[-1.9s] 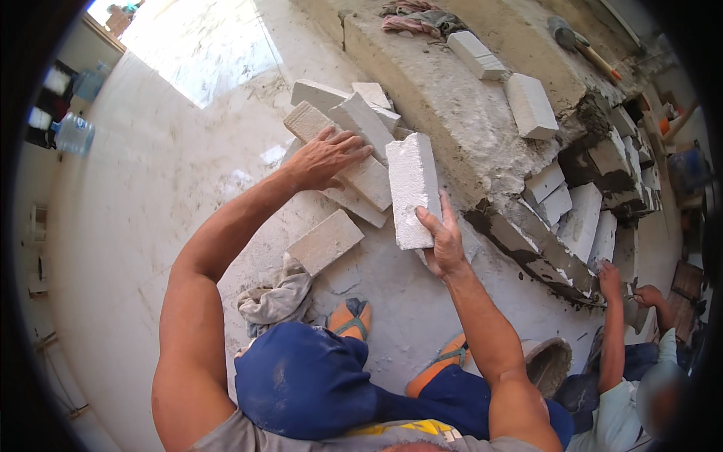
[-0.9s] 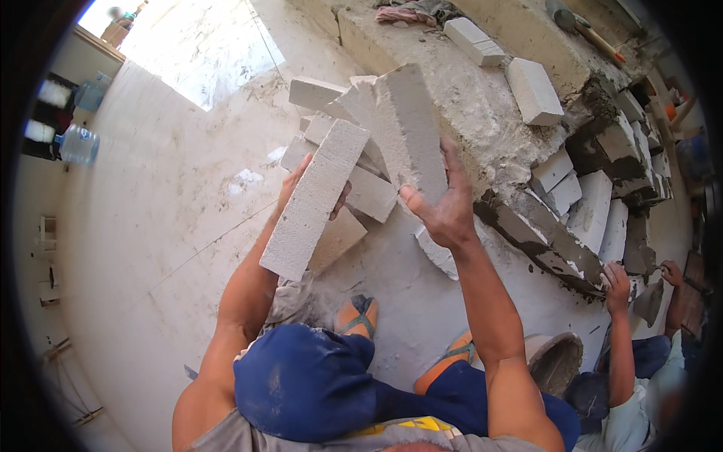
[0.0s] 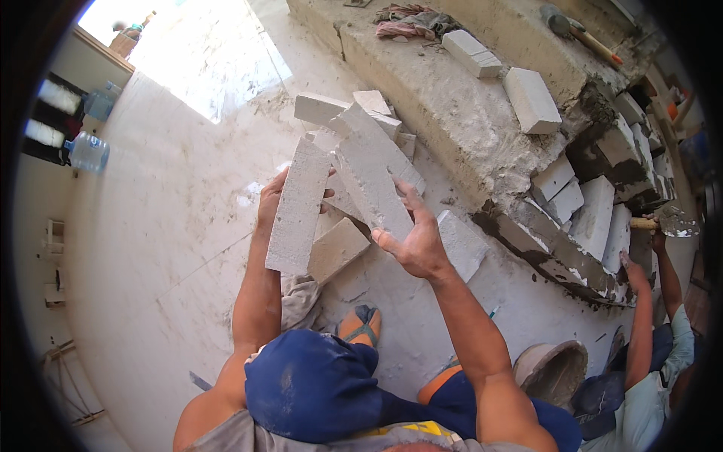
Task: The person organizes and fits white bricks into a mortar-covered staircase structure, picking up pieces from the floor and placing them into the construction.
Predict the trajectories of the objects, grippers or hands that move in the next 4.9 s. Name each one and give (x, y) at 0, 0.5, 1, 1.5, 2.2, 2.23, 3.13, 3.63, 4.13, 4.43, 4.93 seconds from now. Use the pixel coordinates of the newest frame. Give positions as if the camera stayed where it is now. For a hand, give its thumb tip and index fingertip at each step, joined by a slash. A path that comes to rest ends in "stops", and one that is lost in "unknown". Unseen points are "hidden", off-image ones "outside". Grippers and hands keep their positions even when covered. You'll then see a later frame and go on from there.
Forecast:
rough-edged white brick: (371, 189) (339, 171) (376, 171) (399, 187) (393, 154) (410, 144) (394, 206) (354, 199) (358, 203) (353, 201) (374, 214)
speckled white brick: (298, 206) (305, 226) (306, 155) (315, 151) (327, 191) (323, 194) (309, 199) (317, 215) (319, 206) (315, 206) (306, 243)
left hand: (300, 174)/(318, 160) (306, 163)/(330, 162) (276, 117)/(304, 114) (325, 141)/(303, 132) (303, 172)/(340, 163) (301, 171)/(339, 164) (304, 184)/(310, 176) (306, 188)/(320, 181) (314, 184)/(321, 171) (310, 182)/(319, 170) (288, 189)/(306, 186)
right hand: (382, 231)/(396, 174) (355, 217)/(357, 154) (380, 225)/(401, 159) (394, 225)/(413, 181) (393, 223)/(412, 148) (399, 222)/(422, 139) (370, 207)/(400, 175) (335, 218)/(371, 159) (337, 224)/(370, 167) (335, 220)/(373, 160) (359, 232)/(400, 151)

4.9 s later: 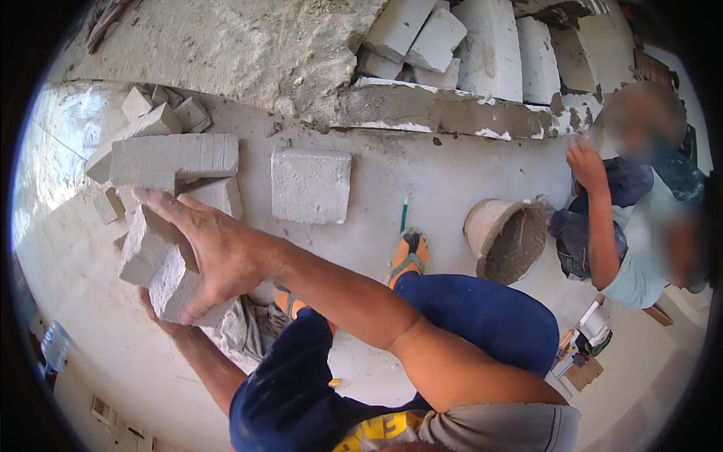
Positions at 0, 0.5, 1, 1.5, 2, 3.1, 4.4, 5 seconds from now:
rough-edged white brick: (184, 286) (267, 426) outside hidden hidden hidden outside outside
speckled white brick: (176, 339) outside hidden hidden hidden hidden hidden hidden
broken white brick chunk: (147, 245) outside hidden hidden hidden hidden hidden hidden
left hand: (141, 280)/(150, 248) (167, 437)/(150, 351) unknown
right hand: (190, 312)/(153, 191) outside/(212, 397) unknown

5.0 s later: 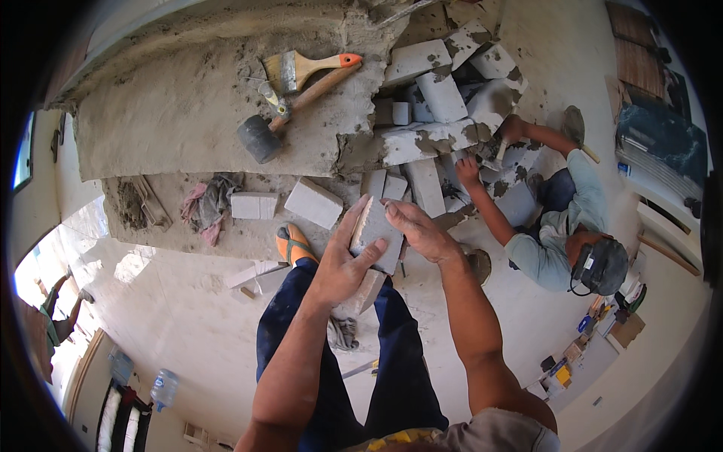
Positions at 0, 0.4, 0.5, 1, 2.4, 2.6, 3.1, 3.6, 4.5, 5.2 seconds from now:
speckled white brick: (366, 290) (363, 294) (362, 298) (368, 304) (415, 103) (413, 109) stops
broken white brick chunk: (378, 235) (385, 240) (385, 243) (423, 146) (385, 114) (385, 114) hidden hidden hidden hidden
left hand: (386, 241)/(367, 202) (393, 246)/(375, 207) (393, 248)/(376, 212) (392, 253)/(368, 230) (358, 215)/(365, 211) (313, 206)/(337, 201) (182, 331)/(203, 353) (241, 424)/(246, 414) unknown
right hand: (386, 203)/(372, 210) (382, 226)/(371, 221) (382, 233)/(371, 224) (423, 141)/(426, 140) (399, 116)/(414, 121) (345, 218)/(351, 201) (387, 237)/(410, 233) (393, 342)/(410, 342) (35, 260)/(47, 260) unknown

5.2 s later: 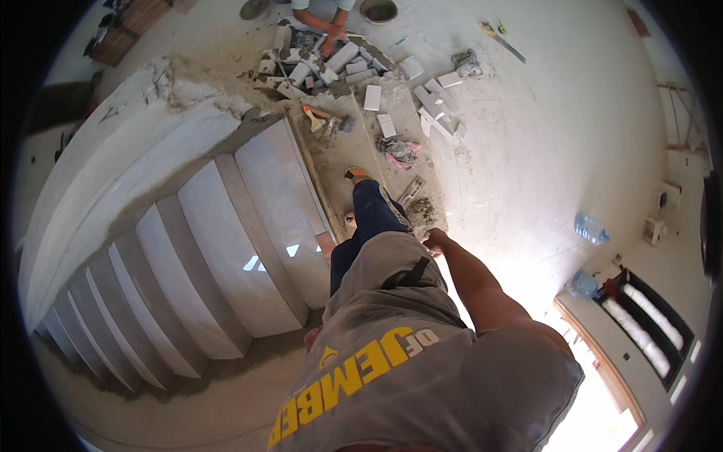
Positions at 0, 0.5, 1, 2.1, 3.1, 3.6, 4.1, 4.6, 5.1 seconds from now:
left hand: (320, 329)/(322, 328) (285, 260)/(288, 257) (313, 268)/(322, 274) (507, 168)/(507, 167) (498, 118)/(495, 117) (489, 115)/(489, 115) (480, 105)/(481, 106) (482, 97)/(483, 97) (495, 104)/(496, 104)
right hand: (422, 243)/(422, 240) (461, 237)/(461, 236) (505, 192)/(504, 191) (405, 139)/(404, 139) (388, 83)/(390, 86) (378, 67)/(379, 66) (357, 55)/(357, 53) (355, 57)/(357, 55) (391, 99)/(377, 91)

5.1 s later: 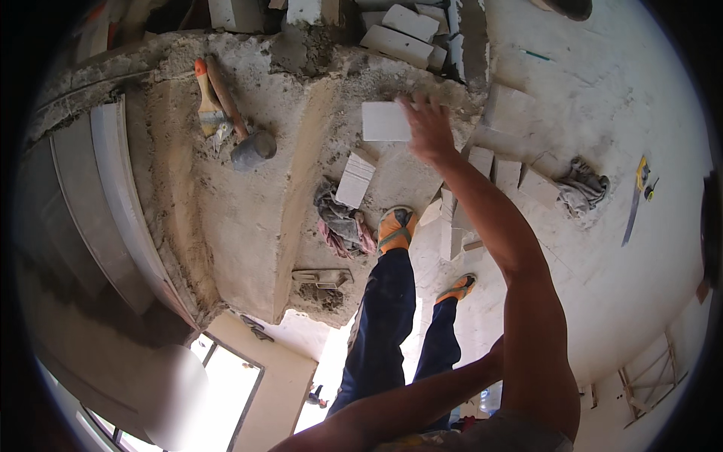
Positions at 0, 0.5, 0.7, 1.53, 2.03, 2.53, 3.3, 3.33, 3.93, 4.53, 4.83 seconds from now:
thick smooth white block: (389, 121) (421, 162) (399, 154) (401, 153) (386, 153) (382, 172) (419, 134) stops
small grooved white block: (356, 179) (356, 179) (356, 179) (382, 157) (370, 176) (370, 182) (395, 154) (396, 152) (421, 125) (602, 357) (617, 322)
left hand: (530, 366)/(533, 360) (508, 378)/(515, 369) (513, 380)/(519, 373) (508, 382)/(511, 379) (497, 383)/(499, 379) (492, 379)/(497, 369) (531, 358)/(533, 349) (533, 356)/(534, 347) (539, 321)/(537, 313) (532, 364)/(546, 360) (495, 308)/(495, 307)
right hand: (415, 135)/(401, 101) (424, 189)/(448, 149) (382, 175)/(374, 147) (392, 188)/(409, 140) (378, 190)/(409, 146) (386, 198)/(386, 149) (424, 150)/(424, 100) (423, 149)/(420, 102) (430, 166)/(443, 109) (592, 374)/(614, 349) (605, 334)/(622, 322)

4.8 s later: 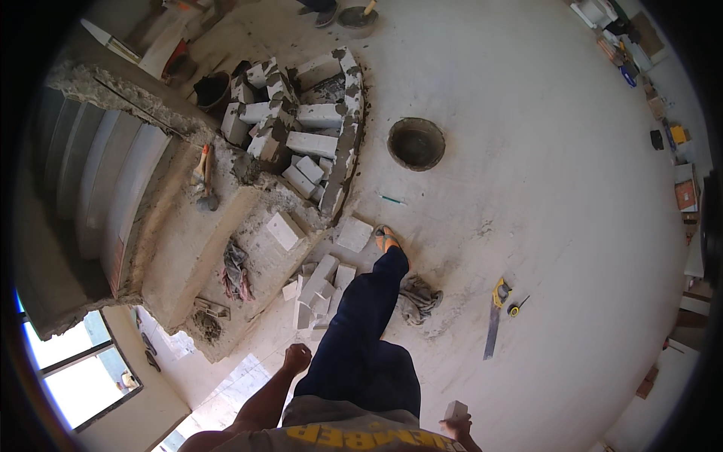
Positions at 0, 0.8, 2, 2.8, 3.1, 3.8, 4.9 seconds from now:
small grooved white block: (455, 415) (530, 273) (326, 93) hidden hidden hidden hidden
long white brick: (342, 285) (342, 285) hidden (344, 292) (346, 293) (337, 295) (364, 310)
long white brick: (319, 280) (319, 280) (319, 280) (319, 280) (319, 280) (319, 280) (309, 299)
left hand: (307, 350)/(309, 352) (358, 321)/(362, 322) (355, 261)/(358, 265) (360, 274)/(342, 273) (361, 282)/(341, 275) (325, 308)/(314, 326) (360, 307)/(354, 319)
right hand: (438, 422)/(464, 416) (522, 294)/(542, 268) (336, 99)/(327, 83) (305, 166)/(303, 160) (301, 234)/(292, 234) (343, 254)/(327, 260) (334, 284)/(305, 284)

